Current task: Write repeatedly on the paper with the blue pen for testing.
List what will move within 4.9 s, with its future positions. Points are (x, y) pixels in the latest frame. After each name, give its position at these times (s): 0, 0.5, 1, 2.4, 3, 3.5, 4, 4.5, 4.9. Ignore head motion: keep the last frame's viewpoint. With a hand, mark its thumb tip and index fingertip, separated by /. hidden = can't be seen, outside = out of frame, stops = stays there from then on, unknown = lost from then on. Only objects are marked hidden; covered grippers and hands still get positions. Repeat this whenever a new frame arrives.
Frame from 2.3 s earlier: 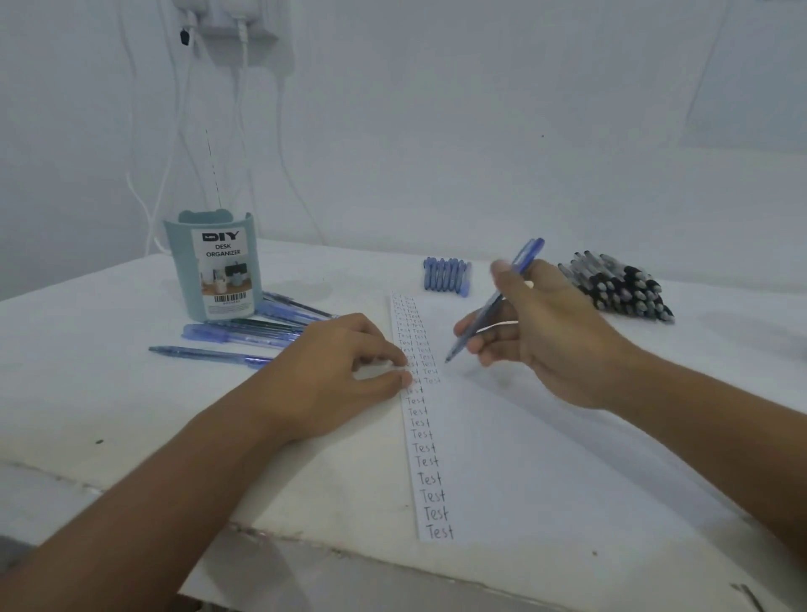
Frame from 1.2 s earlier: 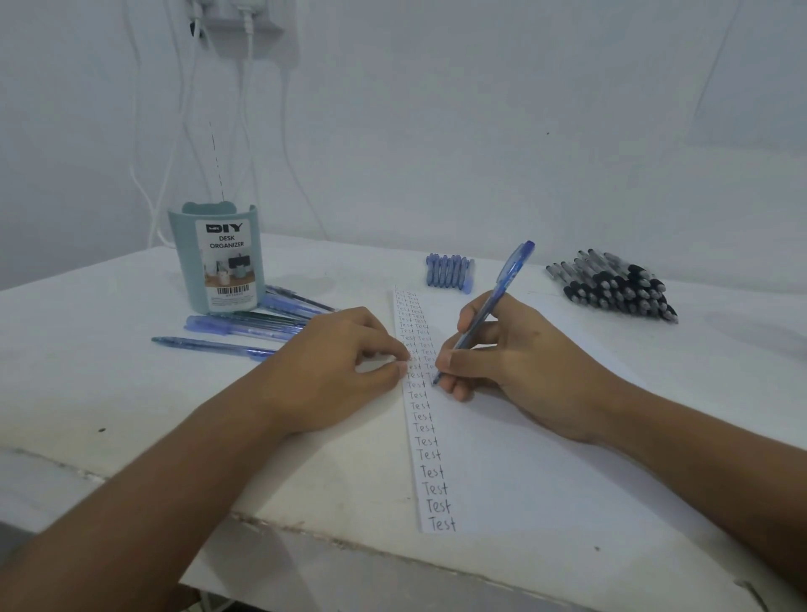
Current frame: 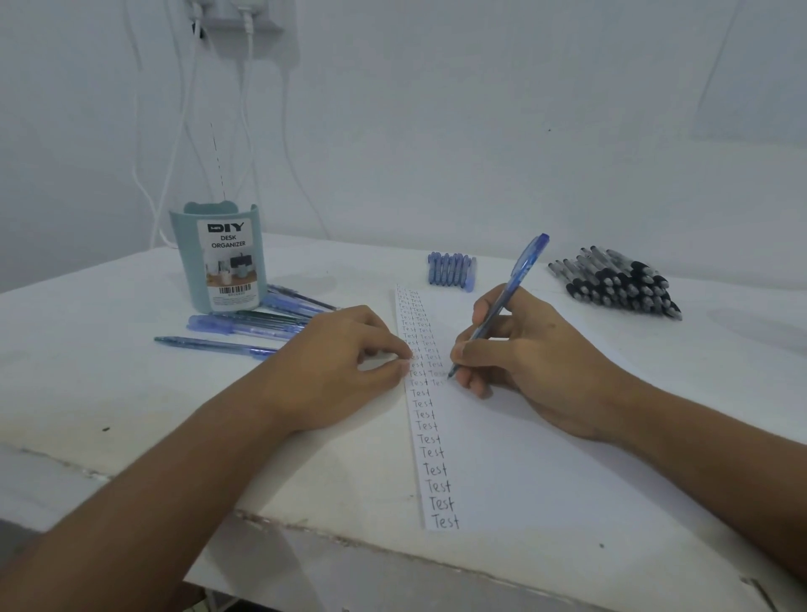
blue retractable pen: (499, 304) (496, 304) (524, 294) (470, 266) hidden hidden hidden hidden hidden
clear gel pen with dark ink: (305, 298) (305, 298) (305, 298) (305, 298) (305, 298) (305, 298) (317, 292) (431, 281) (452, 301)
clear pen cap: hidden hidden hidden (281, 282) (281, 282) (281, 282) (283, 284) (388, 277) (412, 303)
left hand: (411, 361)/(423, 355) (411, 360)/(423, 354) (411, 361)/(422, 356) (422, 363)/(423, 353) (423, 364)/(423, 352) (427, 373)/(422, 357) (426, 376)/(419, 357) (424, 376)/(416, 357) (432, 332)/(425, 290)
right hand: (456, 355)/(475, 322) (457, 353)/(474, 322) (504, 270)/(487, 284) (473, 265)/(480, 256) (464, 268)/(471, 268) (344, 298)/(357, 303) (358, 294)/(368, 302) (483, 281)/(485, 294) (504, 294)/(502, 306)

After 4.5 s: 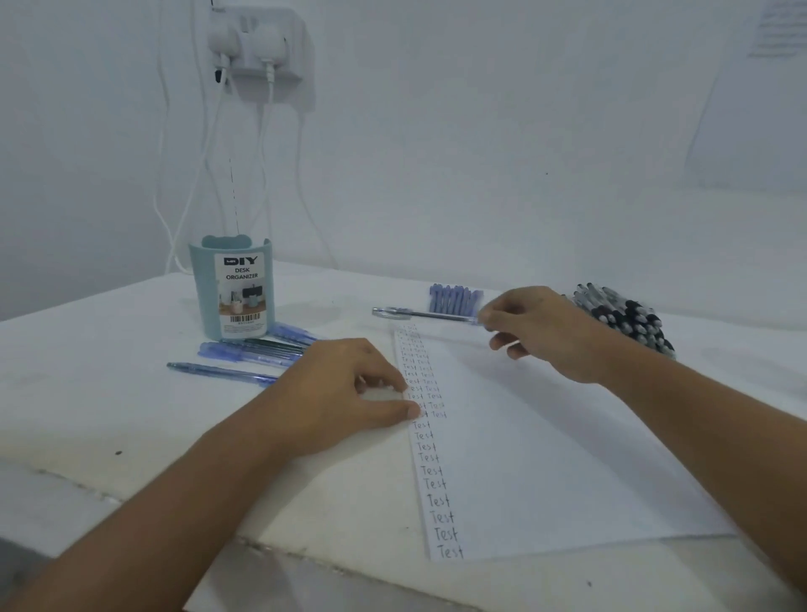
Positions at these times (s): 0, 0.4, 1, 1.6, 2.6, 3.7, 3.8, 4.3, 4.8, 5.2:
clear gel pen with dark ink: (431, 315) (451, 337) (461, 329) (509, 314) (489, 354) (493, 353) (492, 354) (498, 355) (498, 354) (504, 350)
clear pen cap: (391, 313) (413, 340) (408, 348) (403, 357) (394, 386) stops
left hand: (423, 409)/(415, 389) (431, 365)/(426, 324) (429, 347)/(417, 360) (422, 373)/(412, 345) (413, 380)/(419, 380) (414, 381)/(421, 379) (414, 381)/(420, 378) (415, 380)/(422, 379) (415, 380)/(422, 377) (414, 378)/(423, 371)
right hand: (482, 316)/(483, 329) (501, 329)/(499, 341) (490, 309)/(473, 314) (529, 289)/(528, 290) (448, 399)/(463, 372) (450, 401)/(467, 375) (451, 402)/(465, 377) (456, 403)/(471, 374) (458, 401)/(471, 376) (462, 394)/(475, 369)

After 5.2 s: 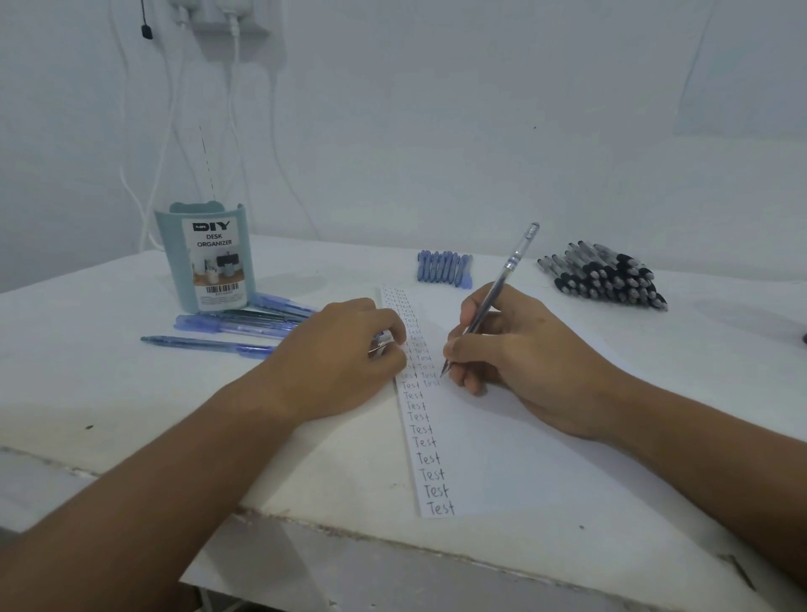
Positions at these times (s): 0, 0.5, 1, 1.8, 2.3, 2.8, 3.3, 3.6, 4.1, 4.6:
clear gel pen with dark ink: (490, 300) (523, 281) (514, 284) (494, 277) (485, 236) (448, 262) (450, 267) (449, 264) stops
clear pen cap: (381, 342) (407, 323) (415, 324) (440, 312) (491, 271) hidden hidden hidden hidden hidden
light blue stick pen: (290, 307) (290, 307) (290, 307) (290, 307) (290, 307) (290, 307) (290, 307) (290, 307) (305, 308) (348, 265)
translucent blue pen cap: (265, 300) (265, 300) (265, 300) (265, 300) (265, 300) (265, 300) (265, 300) (265, 300) (269, 302) (308, 257)
left hand: (401, 339)/(411, 333) (406, 335)/(415, 308) (416, 332)/(419, 313) (423, 320)/(416, 326) (412, 350)/(413, 345) (412, 345)/(413, 341) (414, 348)/(414, 342) (415, 345)/(416, 340) (405, 343)/(413, 347) (410, 345)/(416, 341)
right hand: (450, 352)/(462, 325) (492, 289)/(515, 274) (485, 290)/(497, 279) (492, 263)/(483, 273) (482, 238)/(481, 236) (466, 250)/(462, 243) (454, 253)/(458, 264) (431, 241)/(431, 246) (301, 308)/(315, 310) (356, 264)/(360, 274)

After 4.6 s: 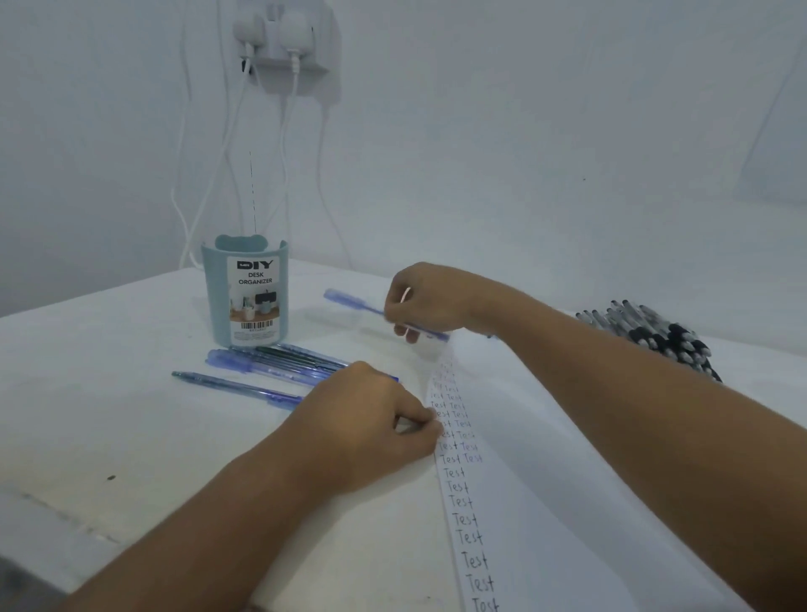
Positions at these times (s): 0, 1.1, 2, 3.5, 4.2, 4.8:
light blue stick pen: (386, 314) (493, 405) (525, 384) (560, 416) (557, 417) (553, 413)
translucent blue pen cap: (344, 299) hidden hidden (425, 404) stops
left hand: (446, 413)/(452, 406) (478, 398)/(454, 387) (475, 383)/(454, 390) (441, 413)/(448, 411) (442, 411)/(450, 411) (438, 406)/(450, 410)
right hand: (392, 311)/(395, 320) (505, 400)/(505, 385) (511, 360)/(503, 364) (487, 443)/(509, 405) (487, 444)/(509, 408) (489, 445)/(513, 411)

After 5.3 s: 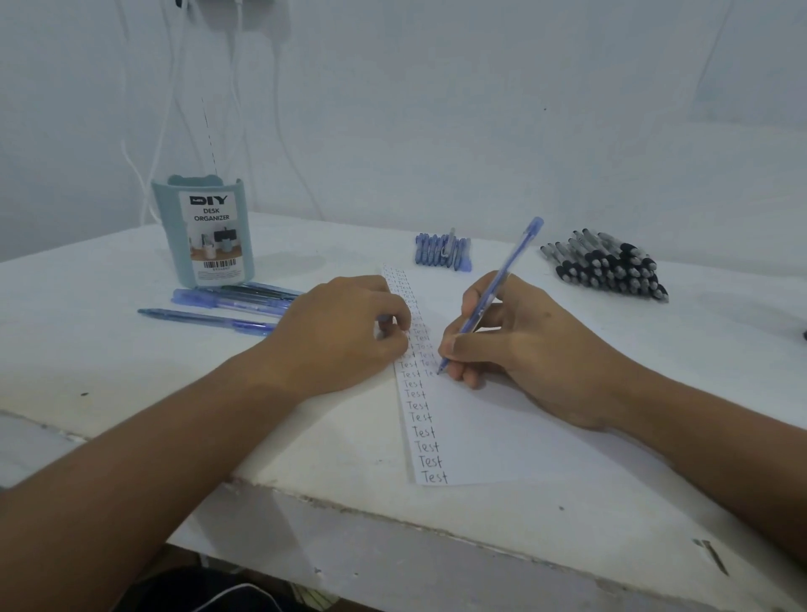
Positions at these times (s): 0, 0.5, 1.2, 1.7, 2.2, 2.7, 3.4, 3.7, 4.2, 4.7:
light blue stick pen: (489, 295) (494, 292) (523, 220) (495, 246) (482, 247) (468, 253) (502, 222) (471, 214) (436, 232) hidden
translucent blue pen cap: (383, 324) (383, 324) (393, 286) (401, 287) (411, 285) (411, 277) (455, 246) (470, 241) hidden hidden
left hand: (397, 323)/(412, 326) (399, 324)/(411, 328) (364, 295)/(405, 248) (371, 293)/(397, 291) (387, 291)/(403, 297) (395, 286)/(393, 297) (408, 300)/(399, 315) (419, 313)/(413, 317) (415, 312)/(404, 334) (412, 308)/(396, 338)
right hand: (449, 351)/(466, 316) (447, 342)/(467, 313) (485, 233)/(486, 235) (462, 256)/(496, 235) (470, 245)/(481, 243) (460, 254)/(461, 249) (491, 206)/(482, 220) (465, 217)/(456, 216) (446, 232)/(447, 226) (437, 233)/(439, 227)

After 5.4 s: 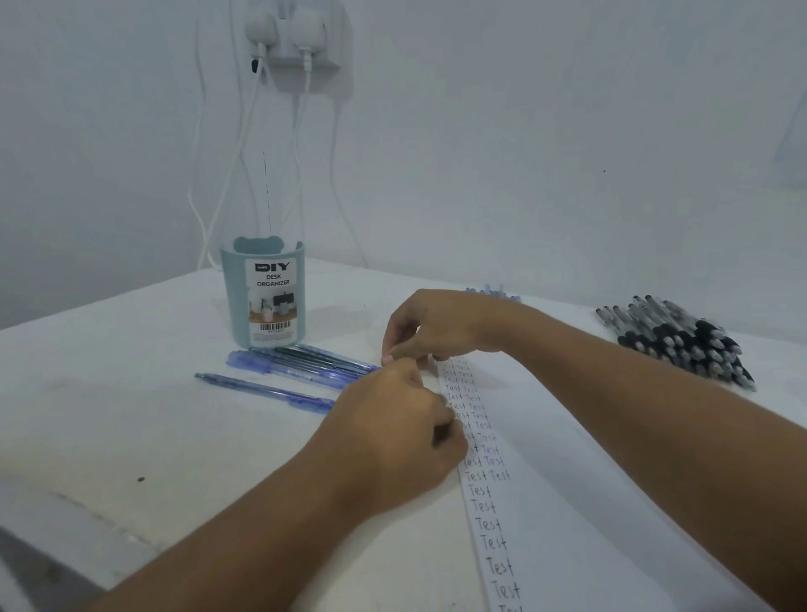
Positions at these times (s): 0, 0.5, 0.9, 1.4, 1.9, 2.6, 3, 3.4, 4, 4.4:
blue retractable pen: (353, 361) (366, 352) (526, 289) (617, 347) (593, 363) (573, 416) (570, 415) (569, 417) (580, 415) (580, 418)
left hand: (465, 413)/(449, 426) (462, 415)/(431, 439) (467, 412)/(437, 420) (477, 394)/(460, 400) (459, 397)/(456, 401) (461, 392)/(459, 397) stops
right hand: (389, 355)/(391, 361) (392, 349)/(403, 357) (541, 258)/(539, 265) (598, 298)/(586, 271) (577, 318)/(567, 343) (511, 457)/(538, 410) (510, 454)/(534, 415) (507, 456)/(532, 414) (517, 458)/(540, 414) (517, 458)/(540, 414)

